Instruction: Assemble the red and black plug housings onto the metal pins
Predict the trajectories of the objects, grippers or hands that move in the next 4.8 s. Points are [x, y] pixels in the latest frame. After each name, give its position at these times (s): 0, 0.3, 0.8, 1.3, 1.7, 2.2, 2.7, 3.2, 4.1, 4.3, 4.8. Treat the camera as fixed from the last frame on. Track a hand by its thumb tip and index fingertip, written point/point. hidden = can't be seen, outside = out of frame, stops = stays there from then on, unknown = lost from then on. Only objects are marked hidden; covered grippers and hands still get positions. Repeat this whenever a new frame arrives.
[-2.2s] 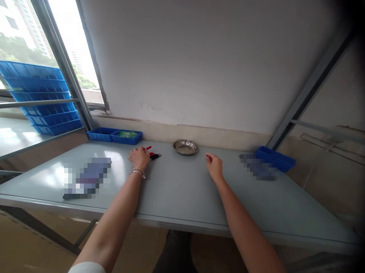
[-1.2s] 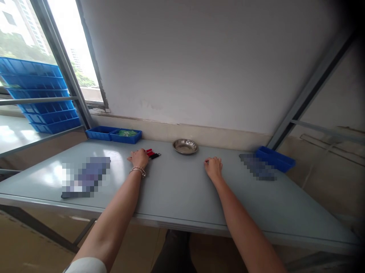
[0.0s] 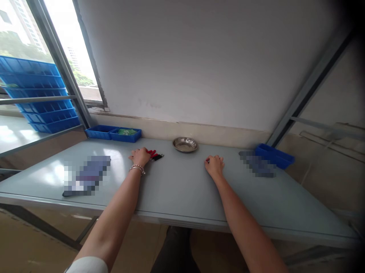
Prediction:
black plug housing: [158, 158] [158, 158] [160, 156] [179, 154] [188, 158] [192, 155] [190, 146] [187, 141] [181, 136] stops
left hand: [149, 154]/[148, 153] [154, 153]/[153, 152] [159, 159]/[159, 158] [176, 158]/[177, 158] [187, 162]/[187, 162] [186, 159]/[184, 159] [186, 153]/[184, 160] [184, 152]/[181, 162] [181, 149]/[178, 157] [181, 148]/[178, 157] [179, 147]/[177, 155]
right hand: [206, 161]/[207, 161] [207, 161]/[206, 161] [206, 161]/[207, 161] [192, 158]/[192, 158] [189, 157]/[191, 166] [197, 152]/[198, 163] [195, 145]/[199, 155] [194, 152]/[194, 155] [201, 156]/[203, 157] [204, 165]/[206, 166] [210, 170]/[206, 169]

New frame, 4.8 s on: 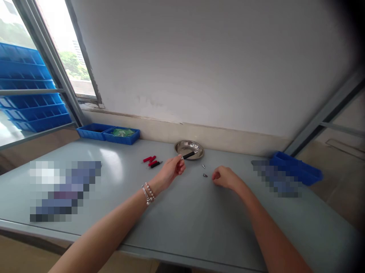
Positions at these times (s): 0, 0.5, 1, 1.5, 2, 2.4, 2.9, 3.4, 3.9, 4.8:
small metal pin: [205, 175] [205, 175] [205, 174] [217, 170] hidden hidden hidden hidden hidden hidden
right hand: [218, 182]/[214, 182] [221, 183]/[219, 183] [205, 177]/[205, 175] [217, 172]/[214, 171] [213, 175]/[213, 174] [205, 167]/[208, 166] [207, 166]/[208, 166] [211, 168]/[211, 166] [217, 164]/[212, 162] [215, 169]/[207, 166]

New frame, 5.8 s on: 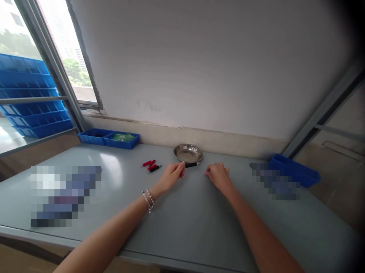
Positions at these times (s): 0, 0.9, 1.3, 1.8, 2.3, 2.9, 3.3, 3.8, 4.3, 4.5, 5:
black plug housing: [191, 165] [194, 171] [193, 171] [190, 171] [178, 163] [148, 159] hidden hidden hidden hidden hidden
left hand: [185, 162]/[181, 177] [188, 169]/[186, 178] [190, 174]/[189, 172] [190, 173]/[189, 172] [179, 164]/[178, 165] [148, 159]/[148, 160] [148, 159]/[148, 162] [148, 159]/[147, 160] [147, 161]/[150, 161] [146, 161]/[150, 161] [149, 161]/[150, 161]
right hand: [206, 171]/[207, 173] [196, 162]/[200, 176] [195, 162]/[198, 175] [192, 166]/[198, 174] [196, 168]/[200, 170] [203, 166]/[201, 166] [205, 169]/[203, 168] [205, 174]/[205, 175] stops

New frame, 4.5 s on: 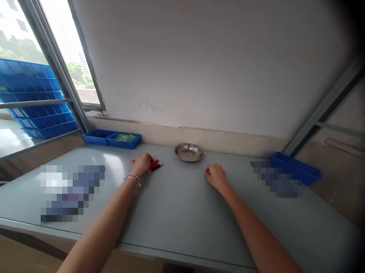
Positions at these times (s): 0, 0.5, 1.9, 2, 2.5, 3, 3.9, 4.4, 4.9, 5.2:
black plug housing: [156, 168] [156, 168] [186, 176] [186, 175] [189, 169] [189, 170] [193, 177] [192, 176] [190, 174] [188, 174]
left hand: [148, 160]/[151, 161] [151, 160]/[152, 161] [189, 176]/[189, 175] [190, 176]/[190, 174] [190, 171]/[189, 171] [190, 172]/[189, 172] [194, 175]/[194, 184] [195, 175]/[194, 183] [191, 171]/[190, 180] [191, 172]/[188, 180]
right hand: [206, 173]/[206, 173] [206, 172]/[206, 172] [190, 170]/[192, 177] [190, 170]/[193, 179] [194, 167]/[198, 174] [193, 166]/[198, 175] [198, 175]/[200, 174] [193, 169]/[198, 173] [193, 169]/[198, 170] [195, 168]/[198, 169]

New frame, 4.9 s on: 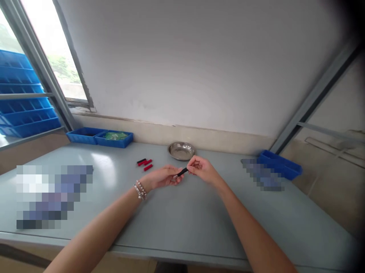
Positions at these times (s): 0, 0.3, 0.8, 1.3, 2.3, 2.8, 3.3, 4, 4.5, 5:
black plug housing: [182, 172] [180, 172] [145, 149] [143, 159] hidden hidden hidden hidden hidden hidden
small metal pin: [189, 168] [188, 167] [196, 163] [197, 168] hidden hidden hidden [202, 169] stops
left hand: [183, 169]/[183, 178] [183, 170]/[180, 178] [147, 150]/[146, 153] [141, 157]/[141, 159] [144, 153]/[143, 158] [144, 156]/[145, 157] [148, 159]/[153, 161] [147, 159]/[152, 160] [150, 167]/[150, 167] [151, 168]/[152, 168]
right hand: [186, 168]/[190, 169] [187, 167]/[190, 167] [194, 165]/[194, 164] [197, 169]/[195, 170] [197, 170]/[197, 170] [202, 169]/[201, 169] [199, 168]/[202, 168] [207, 167]/[209, 169] [209, 182]/[210, 180] [209, 181]/[209, 182]

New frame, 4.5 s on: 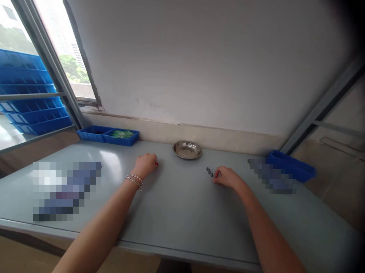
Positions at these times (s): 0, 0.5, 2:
left hand: [154, 165]/[154, 165] [156, 166]/[156, 166] [165, 160]/[161, 164]
right hand: [214, 181]/[215, 179] [214, 181]/[214, 181] [269, 165]/[258, 160]

